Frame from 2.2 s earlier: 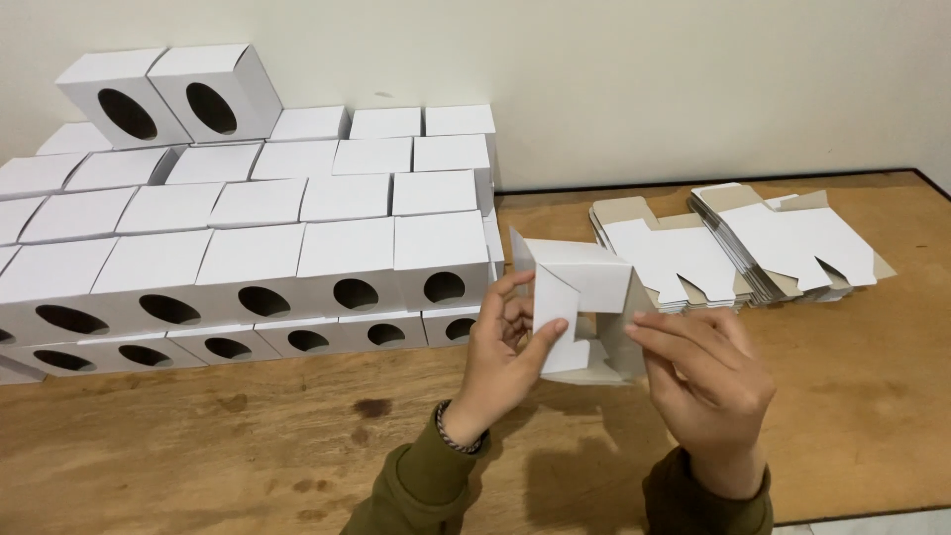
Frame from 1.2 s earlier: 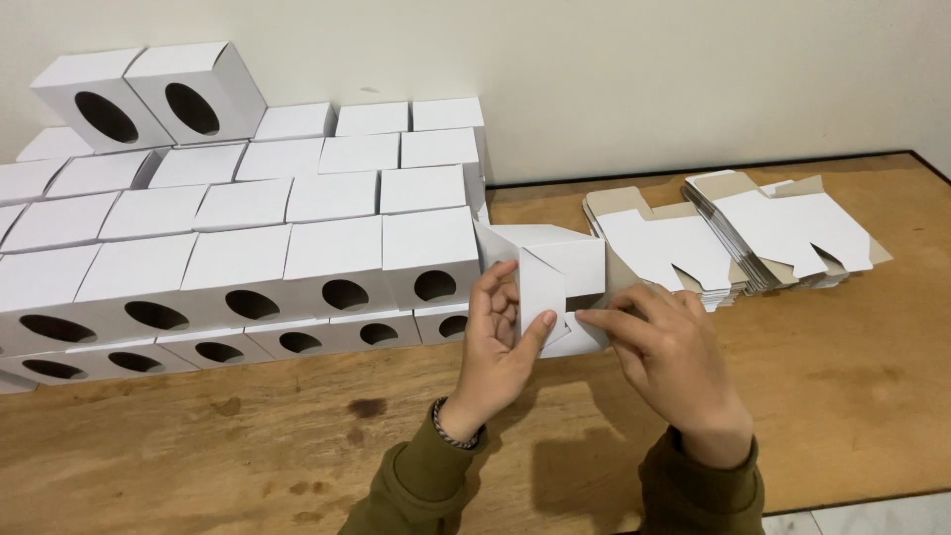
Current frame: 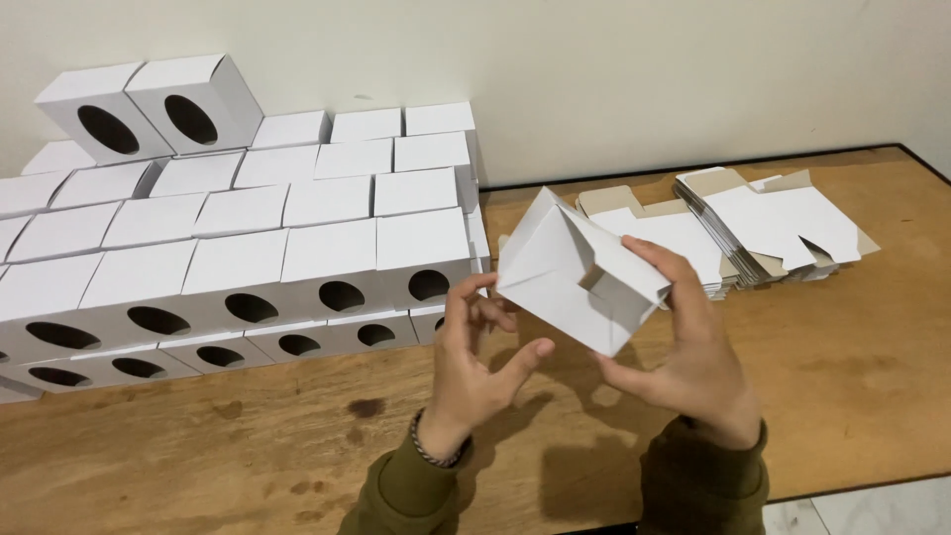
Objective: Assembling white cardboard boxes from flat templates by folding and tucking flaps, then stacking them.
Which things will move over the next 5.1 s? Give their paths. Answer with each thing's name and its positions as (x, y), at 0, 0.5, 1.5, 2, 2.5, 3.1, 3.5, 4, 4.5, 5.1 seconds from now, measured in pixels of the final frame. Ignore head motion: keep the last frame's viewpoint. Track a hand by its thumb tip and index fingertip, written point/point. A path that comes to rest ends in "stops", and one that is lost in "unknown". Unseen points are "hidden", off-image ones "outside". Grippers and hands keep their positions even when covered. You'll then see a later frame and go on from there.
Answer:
white cardboard box with oval window: (580, 272) (557, 323) (550, 331) (548, 331) (573, 290) (528, 272) (522, 277) (525, 279) (531, 274) (562, 257)
left hand: (548, 345)/(499, 280) (521, 374)/(513, 275) (518, 386)/(511, 283) (512, 387)/(513, 288) (515, 319)/(493, 309) (512, 303)/(503, 280) (504, 302)/(505, 289) (514, 310)/(513, 299) (521, 316)/(515, 304) (518, 349)/(508, 343)
right hand: (597, 353)/(632, 242) (607, 392)/(600, 268) (560, 330)/(561, 309) (562, 332)/(567, 325) (589, 310)/(619, 302) (568, 299)/(611, 259) (563, 296)/(570, 275) (564, 295)/(577, 288) (578, 273)/(577, 294) (624, 269)/(566, 251)

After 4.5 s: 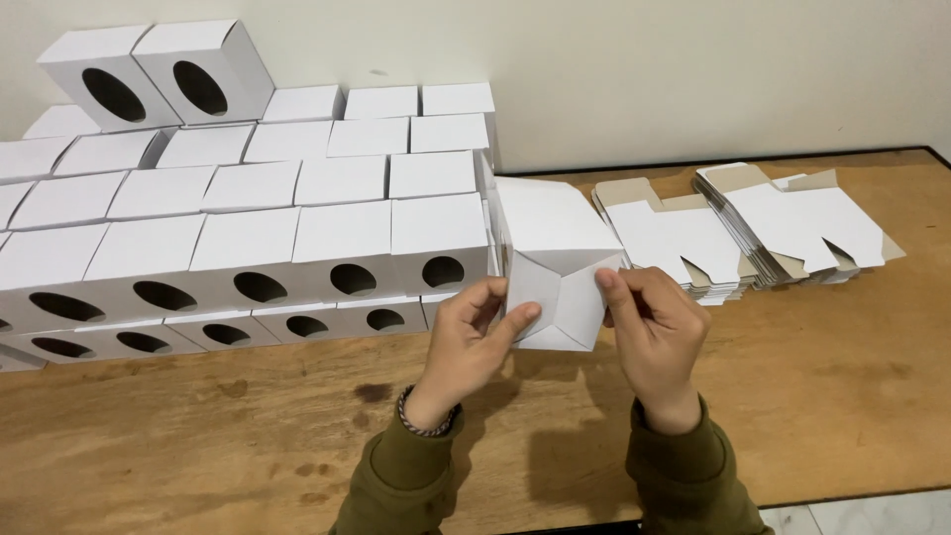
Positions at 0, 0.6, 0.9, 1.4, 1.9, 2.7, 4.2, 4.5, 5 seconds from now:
white cardboard box with oval window: (554, 267) (586, 250) (581, 216) (505, 235) (525, 266) (540, 284) (532, 275) (536, 274) (567, 292)
left hand: (542, 311)/(536, 297) (536, 344)/(526, 338) (501, 291)/(482, 221) (491, 314)/(433, 229) (484, 339)/(439, 257) (489, 356)/(486, 241) (475, 353)/(480, 227) (482, 353)/(482, 229) (503, 359)/(520, 239)
right hand: (604, 269)/(601, 290) (651, 267)/(589, 244) (610, 270)/(670, 213) (550, 319)/(576, 264) (650, 263)/(613, 279) (591, 287)/(598, 305) (589, 298)/(606, 335) (599, 288)/(608, 317) (590, 316)/(624, 280)

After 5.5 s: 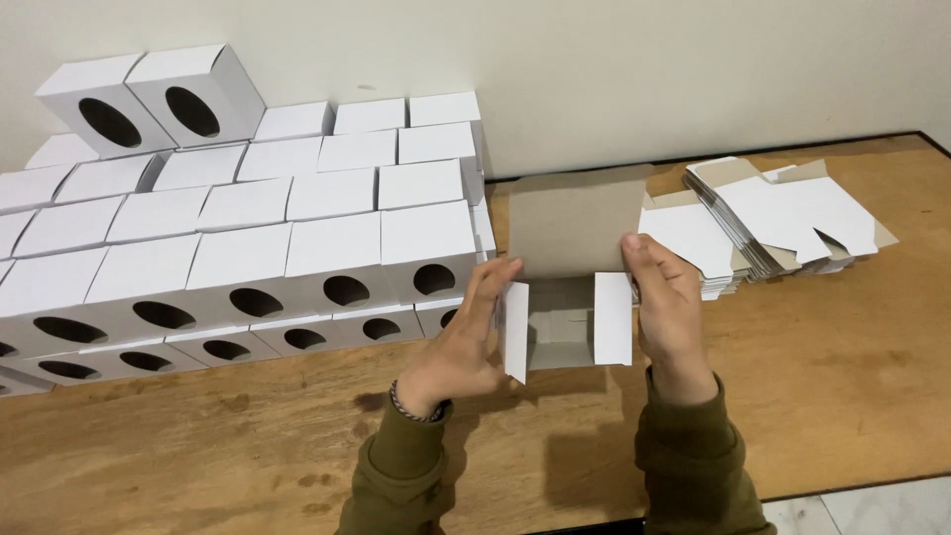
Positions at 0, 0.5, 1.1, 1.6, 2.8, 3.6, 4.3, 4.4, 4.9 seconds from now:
white cardboard box with oval window: (569, 302) (578, 294) (557, 293) (577, 290) (536, 307) (524, 302) (516, 305) (515, 304) (532, 319)
left hand: (511, 378)/(521, 256) (533, 332)/(529, 258) (501, 304)/(501, 273) (550, 359)/(511, 243) (499, 364)/(490, 280) (498, 366)/(490, 280) (494, 366)/(482, 279) (493, 364)/(481, 280) (514, 374)/(521, 304)
right hand: (636, 246)/(616, 265) (649, 245)/(626, 267) (620, 248)/(602, 277) (654, 244)/(628, 266) (571, 341)/(576, 325) (564, 331)/(569, 322) (553, 338)/(560, 334) (554, 337)/(558, 336) (526, 372)/(512, 364)

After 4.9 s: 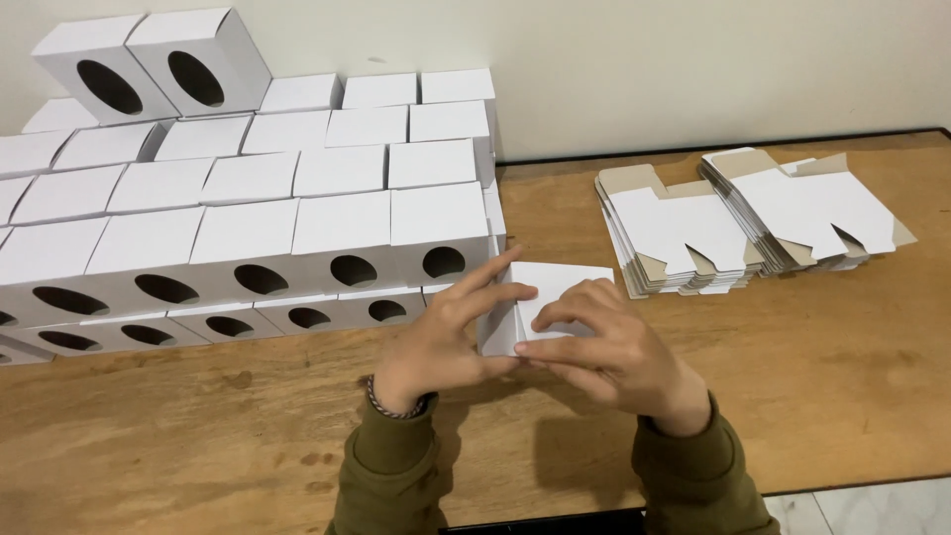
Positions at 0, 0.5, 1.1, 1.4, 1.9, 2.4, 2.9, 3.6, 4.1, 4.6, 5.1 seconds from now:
white cardboard box with oval window: (547, 308) (542, 308) (540, 274) (535, 263) (544, 223) (578, 281) (461, 196) (279, 58) (272, 53) (272, 47) (275, 58)
left hand: (526, 364)/(537, 292) (516, 361)/(532, 309) (513, 336)/(506, 322) (507, 322)/(499, 312) (565, 318)/(535, 265) (494, 277)/(494, 239) (420, 235)/(408, 219) (265, 93)/(250, 88) (253, 86)/(241, 83) (256, 90)/(258, 94) (596, 145)/(593, 134)
right hand: (539, 362)/(525, 354) (533, 362)/(516, 361) (539, 326)/(531, 324) (550, 312)/(542, 304) (533, 307)/(603, 203) (619, 329)/(631, 219) (501, 242)/(522, 194) (335, 74)/(337, 50) (328, 75)/(334, 55) (322, 77)/(340, 48) (609, 169)/(613, 159)

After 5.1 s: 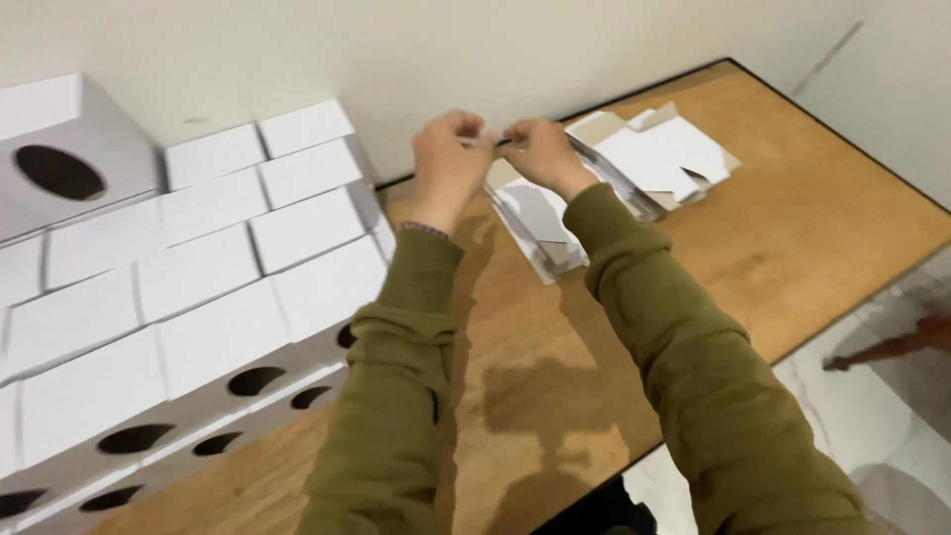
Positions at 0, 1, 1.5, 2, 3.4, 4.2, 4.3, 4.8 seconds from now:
white cardboard box template: (538, 217) (581, 184) (538, 166) (400, 216) (444, 233) (442, 246) (445, 251) (438, 245)
left hand: (487, 135)/(480, 123) (592, 222)/(561, 194) (508, 261)/(495, 205) (415, 322)/(440, 290) (411, 355)/(444, 326) (432, 346)/(429, 338) (434, 343)/(431, 338) (423, 345)/(427, 351)
right hand: (506, 150)/(506, 137) (630, 236)/(623, 203) (620, 230)/(606, 215) (464, 327)/(522, 246) (534, 278)/(524, 257) (509, 296)/(499, 308) (508, 301)/(499, 309) (526, 277)/(528, 288)

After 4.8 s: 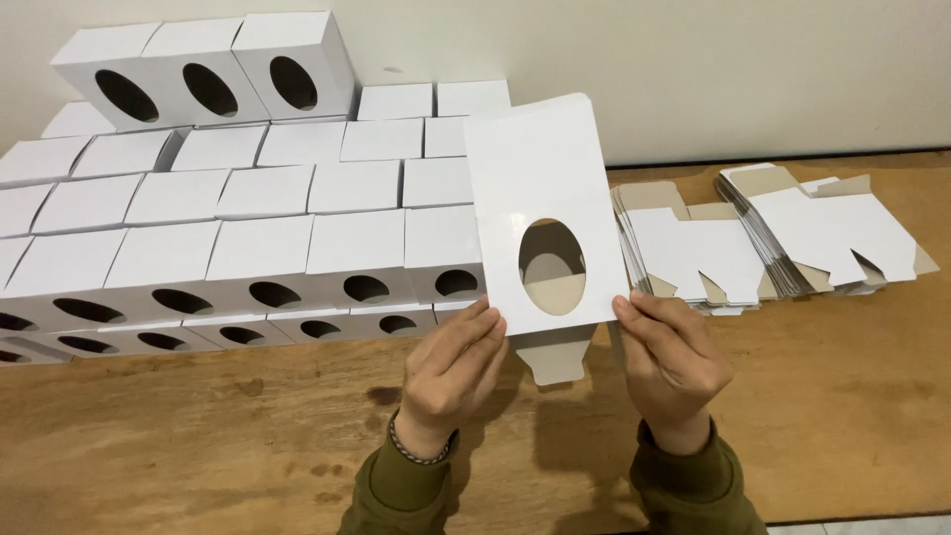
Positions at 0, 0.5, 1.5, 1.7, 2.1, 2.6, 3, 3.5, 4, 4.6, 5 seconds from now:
white cardboard box template: (547, 241) (537, 250) (563, 276) (578, 281) (554, 280) (618, 300) (625, 267) (575, 275) (554, 269) (617, 306) (610, 311)
left hand: (505, 321)/(506, 327) (483, 324)/(479, 333) (566, 397)/(510, 345) (548, 391)/(521, 342) (544, 399)/(524, 340) (575, 425)/(586, 366) (580, 352)/(574, 315) (557, 332)/(557, 341) (541, 330)/(537, 344) (543, 351)/(546, 321) (554, 379)/(570, 352)
right hand: (618, 298)/(617, 307) (593, 343)/(638, 275) (662, 379)/(629, 358) (670, 372)/(646, 354) (652, 360)/(621, 329) (663, 358)/(676, 364) (631, 338)/(624, 341) (594, 336)/(591, 336) (605, 369)/(639, 311) (649, 389)/(658, 351) (669, 369)/(681, 346)

